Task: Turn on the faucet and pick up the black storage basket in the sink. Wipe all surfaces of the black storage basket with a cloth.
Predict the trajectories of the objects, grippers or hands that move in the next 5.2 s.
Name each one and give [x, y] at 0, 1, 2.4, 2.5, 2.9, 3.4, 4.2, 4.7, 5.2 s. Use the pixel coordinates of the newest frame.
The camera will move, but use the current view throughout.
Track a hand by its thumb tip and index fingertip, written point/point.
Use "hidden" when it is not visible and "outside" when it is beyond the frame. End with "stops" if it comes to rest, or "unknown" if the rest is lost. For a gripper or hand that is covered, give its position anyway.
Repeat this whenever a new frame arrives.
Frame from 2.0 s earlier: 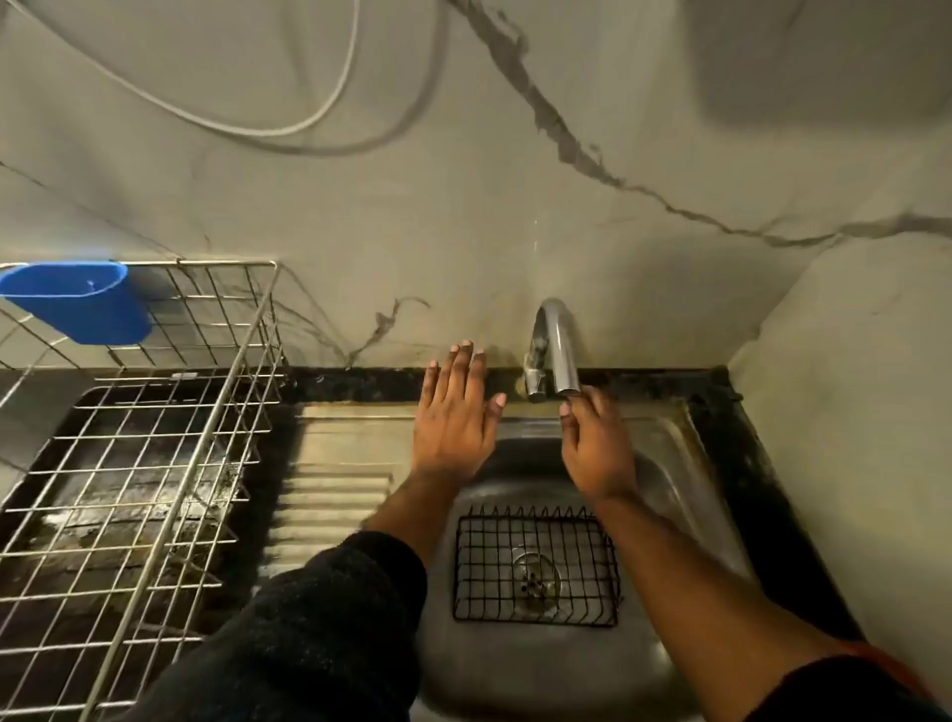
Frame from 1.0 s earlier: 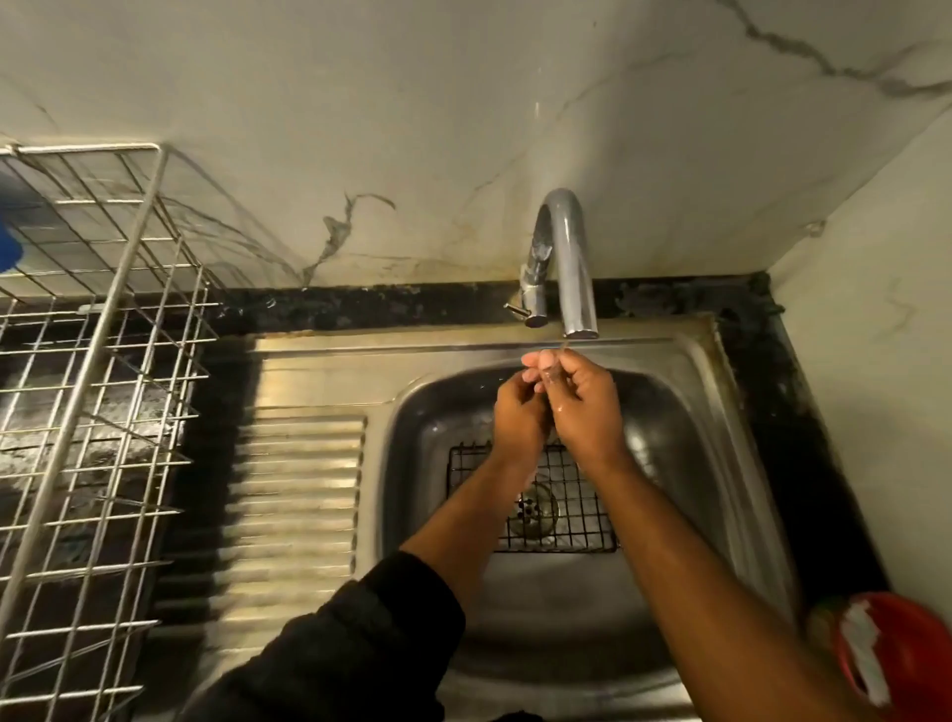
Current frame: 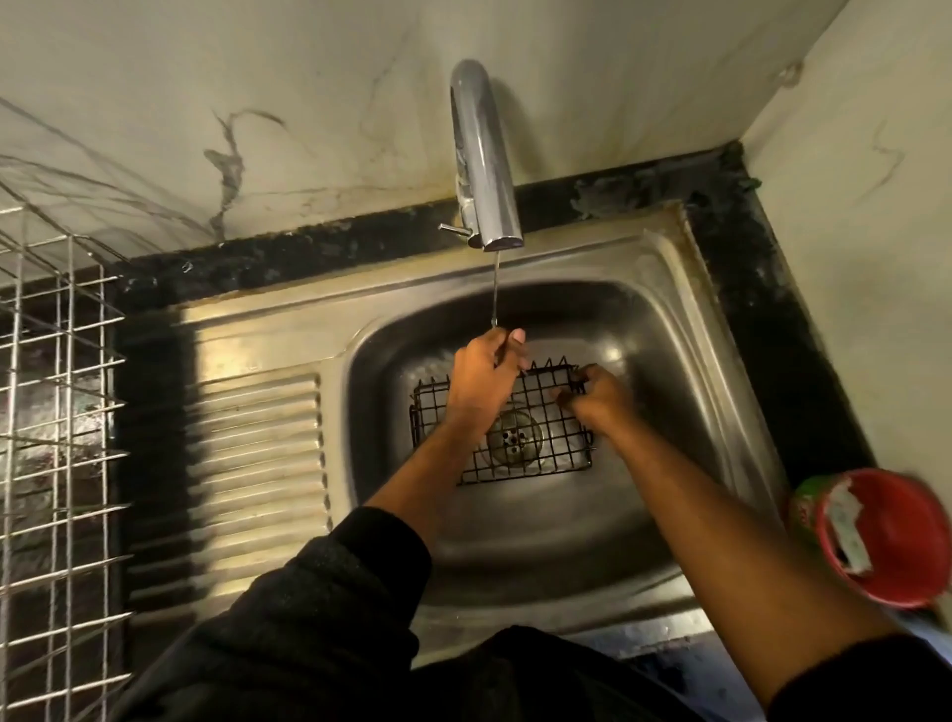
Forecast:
black wire basket: [503, 424] [507, 395] [524, 426] [523, 427] [516, 447] [605, 483] [684, 488] [592, 516] [519, 504]
small pale green cloth: [848, 524] [848, 524] [848, 524] [848, 524] [848, 524] [848, 524] [868, 498] [527, 424] [501, 414]
left hand: [521, 331]/[527, 354] [474, 349]/[448, 299] [446, 335]/[504, 357] [439, 338]/[509, 367] [474, 367]/[517, 390] [552, 427]/[569, 444] [626, 419]/[624, 437] [519, 438]/[539, 413] [460, 435]/[501, 447]
right hand: [551, 390]/[570, 375] [477, 348]/[477, 314] [541, 281]/[523, 273] [554, 293]/[537, 280] [610, 342]/[590, 392] [738, 448]/[726, 454] [899, 515]/[912, 486] [588, 474]/[542, 426] [551, 426]/[497, 393]

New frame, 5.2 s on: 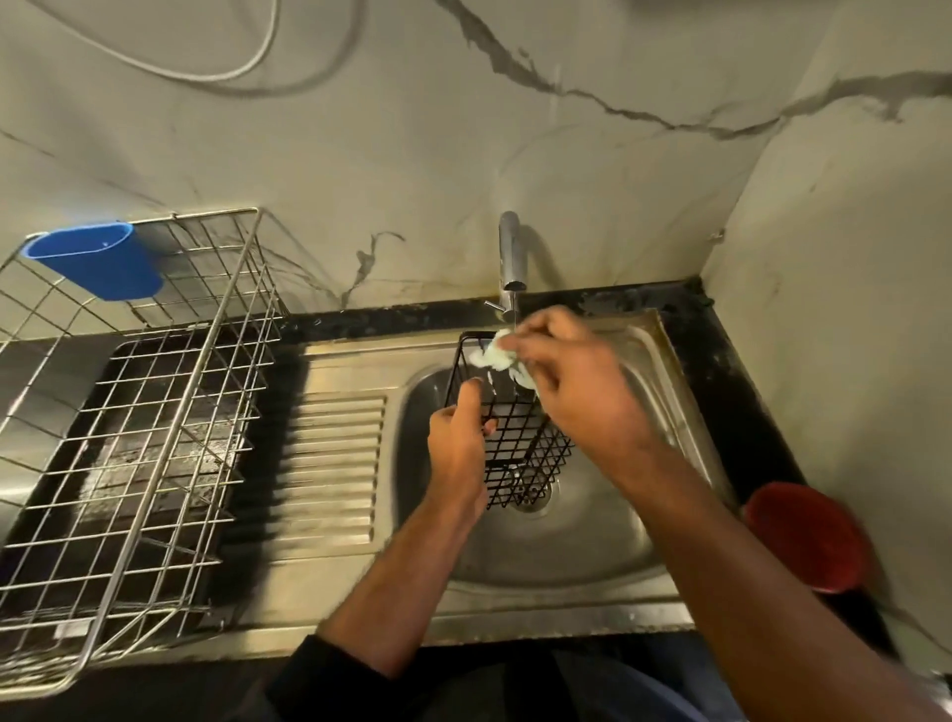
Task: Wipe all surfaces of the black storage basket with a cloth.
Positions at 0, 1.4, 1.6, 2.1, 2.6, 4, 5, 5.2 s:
black wire basket: [509, 426] [481, 426] [471, 413] [480, 434] [480, 432] [455, 400] [459, 392] [468, 395]
small pale green cloth: [501, 357] [528, 342] [525, 344] [448, 389] [466, 403] [482, 363] [558, 376] [516, 347]
left hand: [479, 383]/[503, 405] [420, 387]/[445, 400] [412, 393]/[433, 419] [436, 373]/[468, 388] [419, 381]/[463, 403] [381, 406]/[418, 428] [362, 414]/[388, 441] [381, 411]/[403, 436]
right hand: [526, 358]/[499, 339] [552, 345]/[534, 322] [549, 354]/[533, 328] [486, 407]/[459, 384] [495, 419]/[475, 399] [505, 377]/[493, 349] [574, 382]/[557, 364] [525, 349]/[508, 323]

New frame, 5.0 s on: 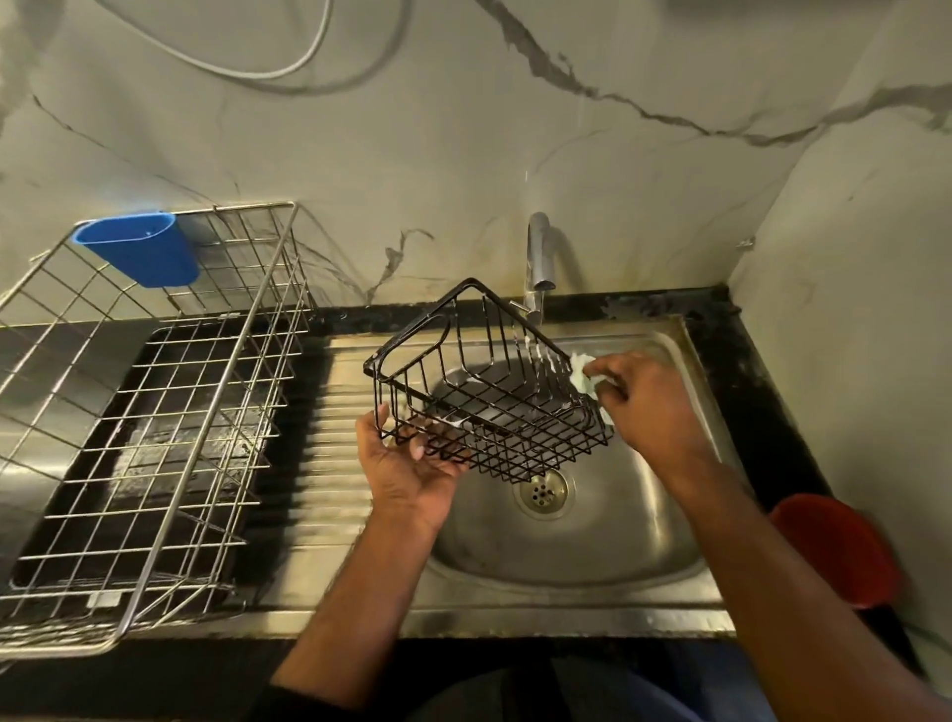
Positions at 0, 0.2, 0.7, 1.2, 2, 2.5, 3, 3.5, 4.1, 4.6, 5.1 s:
black wire basket: [486, 387] [495, 390] [475, 387] [473, 377] [483, 396] [513, 419] [498, 453] [494, 487] [502, 418] [519, 430] [542, 435]
small pale green cloth: [585, 375] [549, 343] [577, 383] [487, 413] [603, 410] [614, 369] [534, 396] [553, 390] [580, 364] [580, 360] [601, 340]
left hand: [391, 405]/[417, 431] [409, 403]/[431, 428] [395, 401]/[421, 425] [381, 394]/[425, 406] [373, 376]/[412, 378] [464, 385]/[459, 410] [455, 428]/[453, 427] [498, 437]/[474, 409] [532, 450]/[559, 405] [552, 456]/[545, 397] [517, 420]/[519, 429]
right hand: [601, 382]/[584, 364] [556, 346]/[541, 320] [589, 389]/[578, 367] [517, 444]/[496, 430] [598, 403]/[588, 369] [599, 353]/[585, 349] [529, 409]/[514, 362] [558, 385]/[547, 354] [593, 357]/[589, 346] [568, 357]/[572, 344] [596, 333]/[599, 329]

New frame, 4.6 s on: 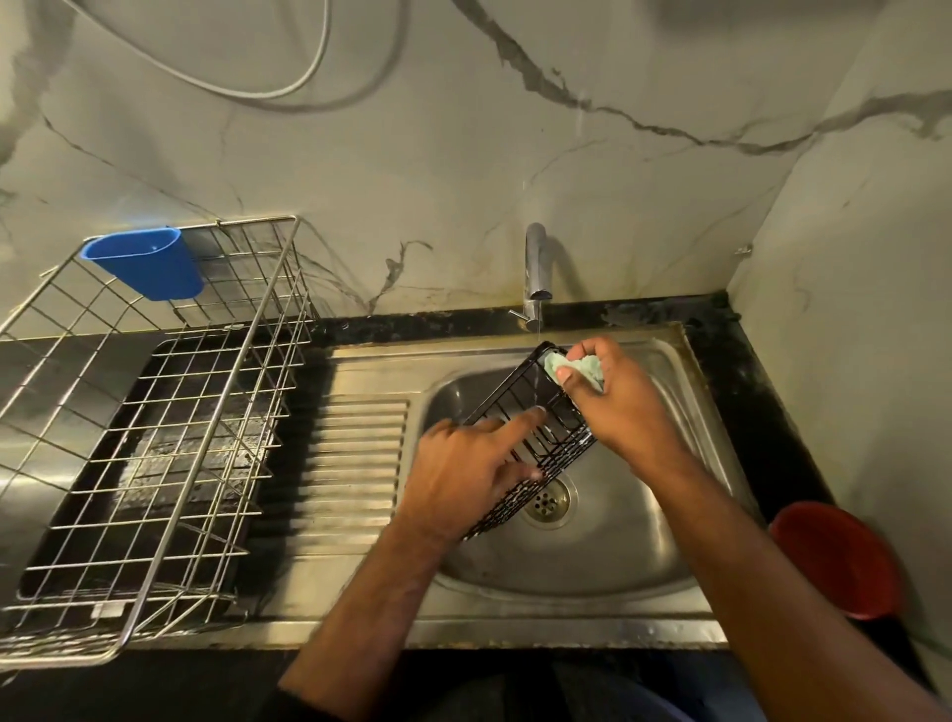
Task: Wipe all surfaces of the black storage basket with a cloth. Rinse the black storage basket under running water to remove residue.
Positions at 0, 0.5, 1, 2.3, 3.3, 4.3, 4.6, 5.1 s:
black wire basket: [516, 439] [539, 444] [537, 445] [508, 443] [704, 496] [542, 453] [523, 427] [514, 422]
small pale green cloth: [576, 369] [596, 349] [587, 342] [512, 485] [822, 553] [825, 565] stops
left hand: [550, 466]/[542, 407] [514, 429]/[517, 438] [510, 411]/[526, 424] [462, 392]/[485, 395] [668, 436]/[688, 445] [506, 408]/[524, 418] [491, 394]/[508, 408] [493, 392]/[511, 408]
right hand: [564, 366]/[568, 354] [591, 343]/[594, 338] [612, 356]/[592, 329] [555, 513]/[505, 504] [856, 571]/[859, 523] [600, 414]/[597, 395] [554, 337]/[538, 340] [526, 318]/[534, 319]

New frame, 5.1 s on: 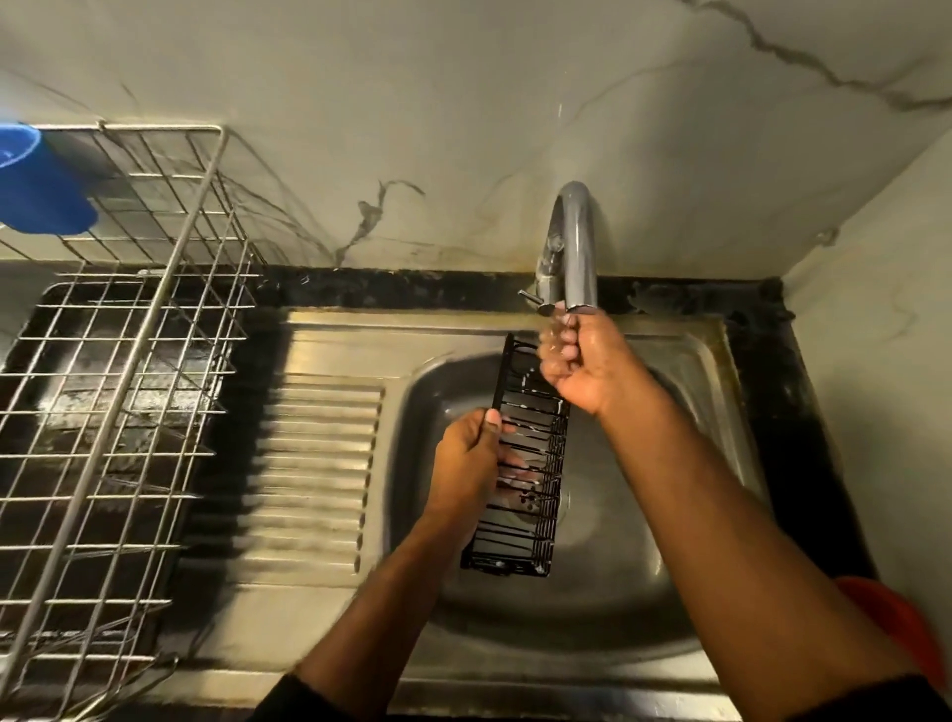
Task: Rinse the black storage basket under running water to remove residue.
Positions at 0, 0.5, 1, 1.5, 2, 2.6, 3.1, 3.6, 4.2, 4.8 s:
black wire basket: [519, 454] [512, 452] [517, 456] [514, 462] [506, 461] [544, 464] [527, 465] [522, 472] [523, 479] [541, 499]
left hand: [495, 412]/[516, 433] [481, 411]/[502, 430] [486, 415]/[502, 443] [481, 418]/[495, 454] [464, 410]/[475, 461] [525, 403]/[528, 441] [517, 424]/[522, 439] [484, 424]/[509, 446] [477, 412]/[507, 429] [480, 414]/[514, 431]
right hand: [546, 314]/[561, 325] [550, 324]/[538, 318] [576, 308]/[562, 304] [563, 339]/[546, 338] [567, 350]/[546, 344] [630, 376]/[617, 381] [603, 373]/[589, 370] [589, 366]/[586, 345] [594, 377]/[601, 339] [598, 402]/[567, 410]

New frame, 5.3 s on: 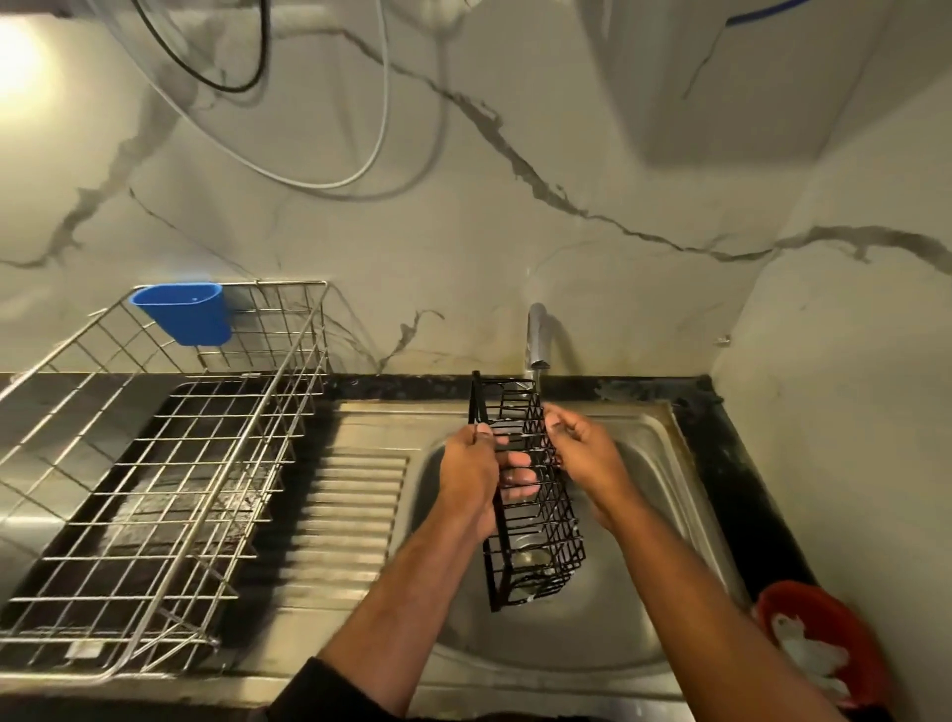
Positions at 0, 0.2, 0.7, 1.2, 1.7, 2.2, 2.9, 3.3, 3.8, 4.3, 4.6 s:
black wire basket: [525, 491] [520, 491] [528, 481] [535, 480] [541, 488] [534, 492] [553, 489] [553, 495] [548, 478] [544, 463] [540, 458]
left hand: [482, 429]/[504, 439] [479, 433]/[501, 441] [492, 423]/[510, 433] [502, 427]/[518, 434] [503, 435]/[523, 443] [488, 433]/[508, 437] [511, 437]/[527, 434] [516, 422]/[535, 437] [501, 397]/[507, 404] [510, 429]/[524, 438] [499, 427]/[514, 430]
right hand: [548, 416]/[542, 399] [542, 415]/[536, 396] [547, 418]/[537, 425] [571, 447]/[570, 466] [571, 458]/[580, 499] [560, 448]/[563, 490] [582, 442]/[583, 493] [582, 416]/[576, 455] [580, 411]/[563, 441] [579, 397]/[578, 432] [575, 407]/[580, 435]

